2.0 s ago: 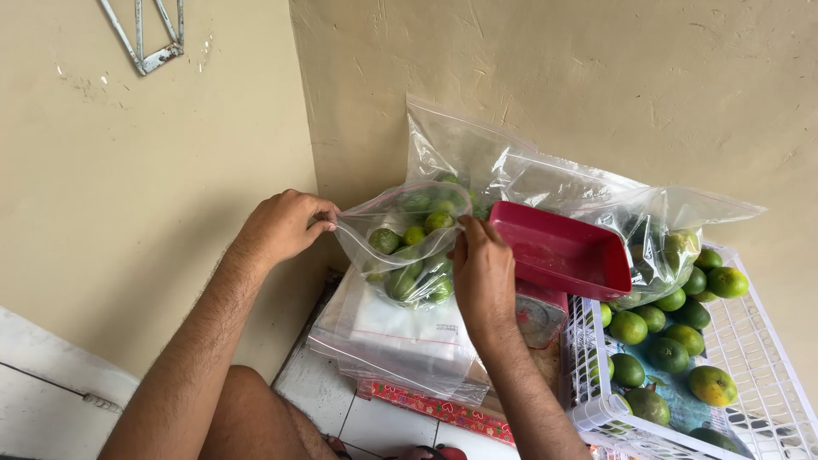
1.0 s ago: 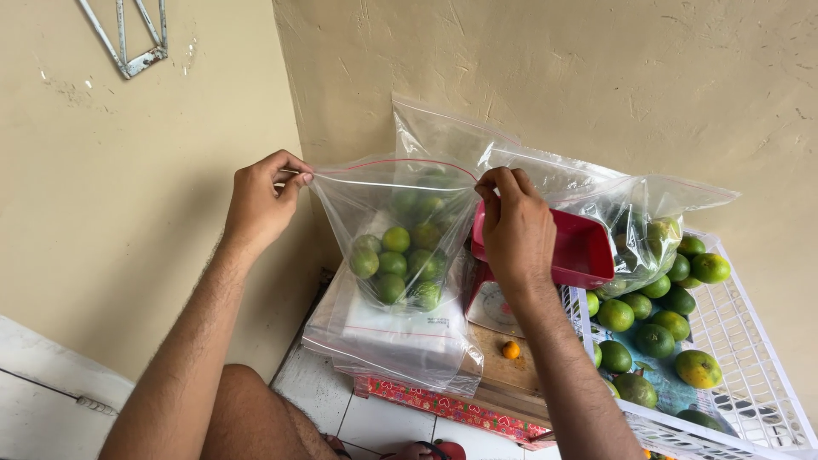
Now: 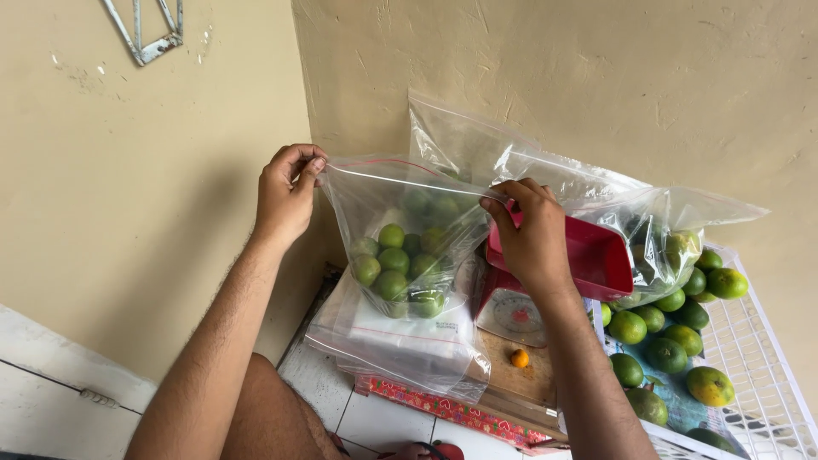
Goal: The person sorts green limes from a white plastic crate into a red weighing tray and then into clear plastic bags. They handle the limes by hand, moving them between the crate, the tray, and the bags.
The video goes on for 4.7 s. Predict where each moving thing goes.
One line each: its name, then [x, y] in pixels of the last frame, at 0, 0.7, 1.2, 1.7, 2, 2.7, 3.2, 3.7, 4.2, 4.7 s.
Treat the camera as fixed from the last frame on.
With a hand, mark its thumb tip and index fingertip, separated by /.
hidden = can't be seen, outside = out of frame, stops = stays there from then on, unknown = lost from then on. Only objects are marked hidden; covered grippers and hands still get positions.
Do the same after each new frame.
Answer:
clear zip bag of limes: [400, 243] [408, 251] [394, 270] [401, 253] [387, 243] [422, 253] [404, 264] [404, 267] [411, 263] [413, 263]
left hand: [317, 160]/[323, 160] [327, 178]/[325, 180] [336, 181]/[336, 178] [320, 169]/[323, 164] [300, 160]/[302, 156] [344, 188]/[337, 172] [347, 213]/[348, 206] [344, 214]/[348, 213] [343, 215]/[346, 214] [359, 213]/[361, 209]
right hand: [482, 202]/[488, 202] [500, 197]/[498, 196] [344, 225]/[363, 152] [392, 198]/[392, 185] [459, 180]/[461, 184] [419, 202]/[411, 174] [369, 207]/[369, 204] [361, 215]/[362, 211] [376, 212]/[374, 206] [382, 213]/[383, 209]

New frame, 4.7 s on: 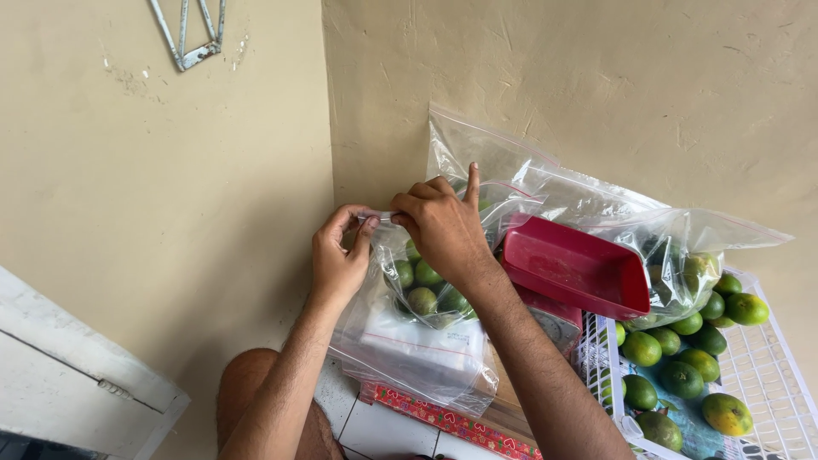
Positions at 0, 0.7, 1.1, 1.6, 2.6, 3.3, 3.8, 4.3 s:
clear zip bag of limes: [426, 272] [429, 269] [433, 270] [435, 270] [436, 271] [444, 270] stops
left hand: [374, 220]/[377, 216] [380, 227]/[379, 221] [387, 220]/[389, 217] [404, 223]/[401, 216] [415, 225]/[414, 218] [421, 225]/[423, 222] [405, 227]/[405, 219] [392, 223]/[392, 221]
right hand: [398, 221]/[398, 217] [409, 229]/[411, 219] [424, 221]/[424, 213] [426, 224]/[427, 218] [450, 223]/[451, 217] [470, 221]/[472, 216] [494, 220]/[494, 218] [507, 218]/[510, 215]

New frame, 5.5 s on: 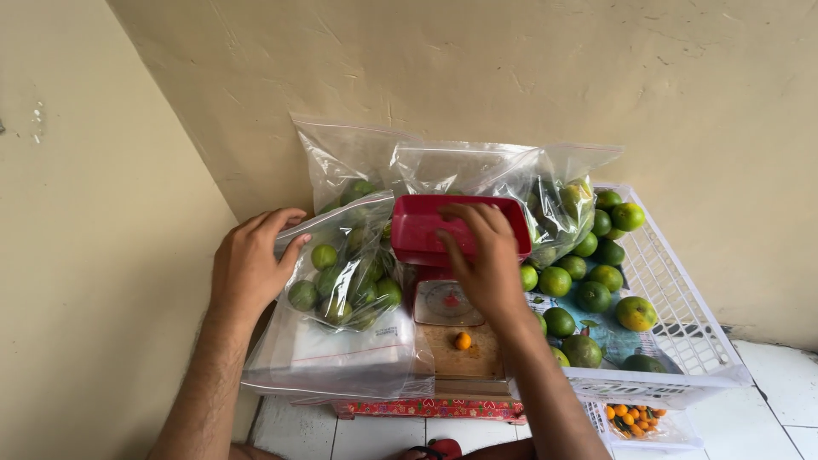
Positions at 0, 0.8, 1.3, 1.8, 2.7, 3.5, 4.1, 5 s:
mottled pale green lime: [580, 353] [580, 353] [580, 353] [580, 353] [580, 353] [586, 353] [584, 357] [592, 324]
left hand: [299, 243]/[299, 220] [308, 188]/[317, 184] [328, 203]/[330, 195] [307, 202]/[311, 199] [326, 210]/[327, 195] [590, 372]/[593, 340] [579, 365]/[591, 329] [599, 340]/[600, 311]
right hand: [439, 229]/[440, 211] [565, 297]/[564, 289] [577, 293]/[573, 292] [582, 293]/[578, 292] [593, 291]/[584, 289] [636, 331]/[642, 324] [622, 345]/[629, 323] [617, 350]/[624, 326]

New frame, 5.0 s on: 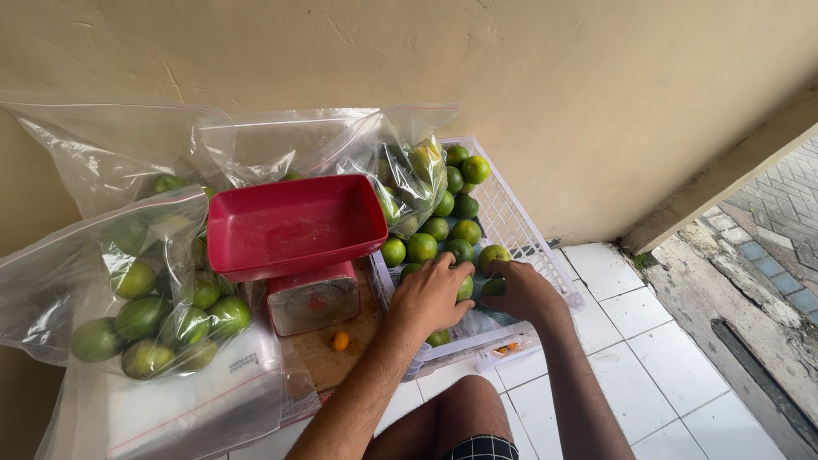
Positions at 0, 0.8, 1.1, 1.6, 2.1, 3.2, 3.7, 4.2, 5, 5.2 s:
mottled pale green lime: [459, 286] [461, 276] [458, 273] [457, 276] [458, 277] [435, 242] [331, 192] [335, 202] stops
left hand: [467, 301]/[464, 272] [476, 290]/[459, 269] [472, 285]/[455, 266] [471, 287]/[454, 267] [471, 288]/[454, 268] [460, 254]/[436, 211] [332, 223]/[334, 179] [338, 230]/[336, 187] [447, 288]/[449, 262] [429, 301]/[425, 275]
right hand: [484, 303]/[487, 278] [485, 279]/[488, 266] [492, 270]/[492, 263] stops

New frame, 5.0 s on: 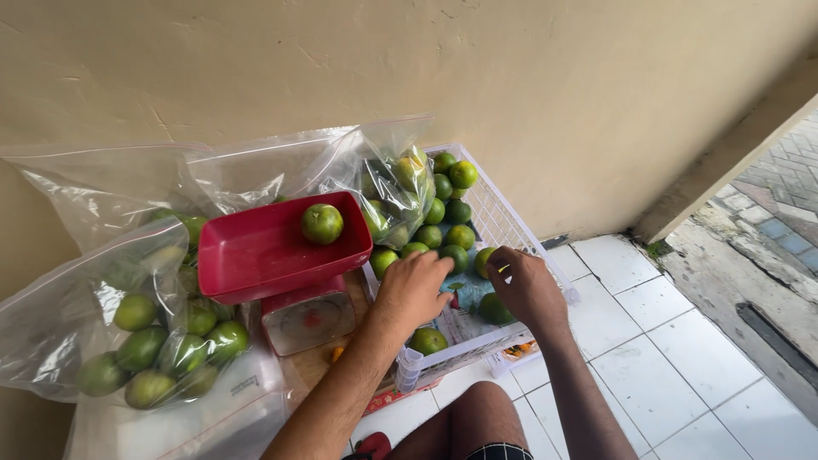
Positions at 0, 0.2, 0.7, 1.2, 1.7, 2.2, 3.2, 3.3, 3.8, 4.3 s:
dark green lime: hidden hidden hidden hidden [444, 269] [268, 221] [264, 244] stops
large bright green lime: [402, 318] [402, 318] [402, 318] [402, 318] [402, 318] [402, 318] hidden hidden hidden [431, 306]
left hand: [444, 296]/[445, 269] [430, 309]/[424, 284] [419, 288]/[416, 284] [422, 282]/[423, 280] [455, 283]/[445, 249] [289, 240]/[278, 196] [443, 285]/[442, 274] [440, 306]/[439, 287] [406, 328]/[406, 315] [433, 309]/[422, 293]
right hand: [491, 272]/[491, 267] [492, 274]/[490, 269] [488, 277]/[480, 255] [482, 302]/[486, 277] [491, 311]/[489, 284] [493, 308]/[490, 281] [485, 308]/[481, 281] [486, 303]/[479, 279] [495, 291]/[476, 277] [494, 290]/[480, 275]

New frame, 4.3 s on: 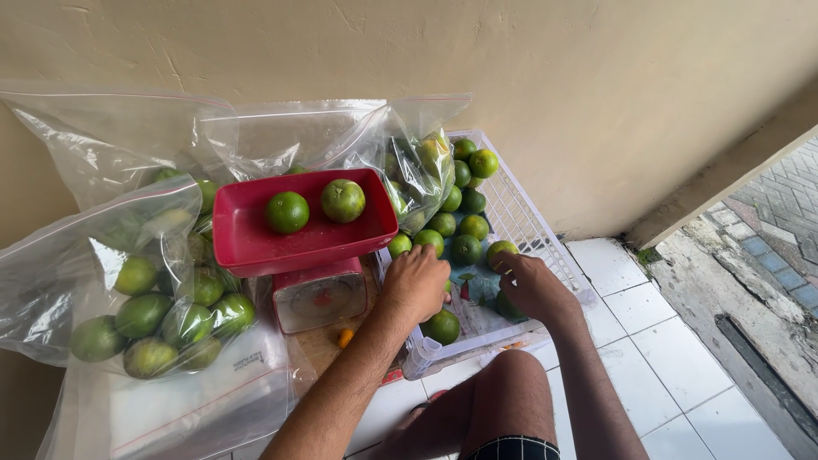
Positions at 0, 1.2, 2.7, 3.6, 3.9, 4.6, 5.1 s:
large bright green lime: [442, 293] [465, 259] hidden [256, 210] stops
small bright green lime: [399, 245] [399, 245] [399, 245] hidden hidden [460, 272] [463, 265]
left hand: [445, 296]/[434, 279] [457, 276]/[455, 243] [323, 220]/[317, 178] [430, 281]/[426, 252] [419, 288]/[419, 287] [456, 249]/[444, 244] [463, 245]/[443, 269]
right hand: [508, 282]/[494, 266] [487, 246]/[463, 261] [469, 273]/[464, 266] [483, 259]/[476, 260] [482, 258]/[475, 259] [448, 292]/[462, 252] [452, 284]/[468, 261]

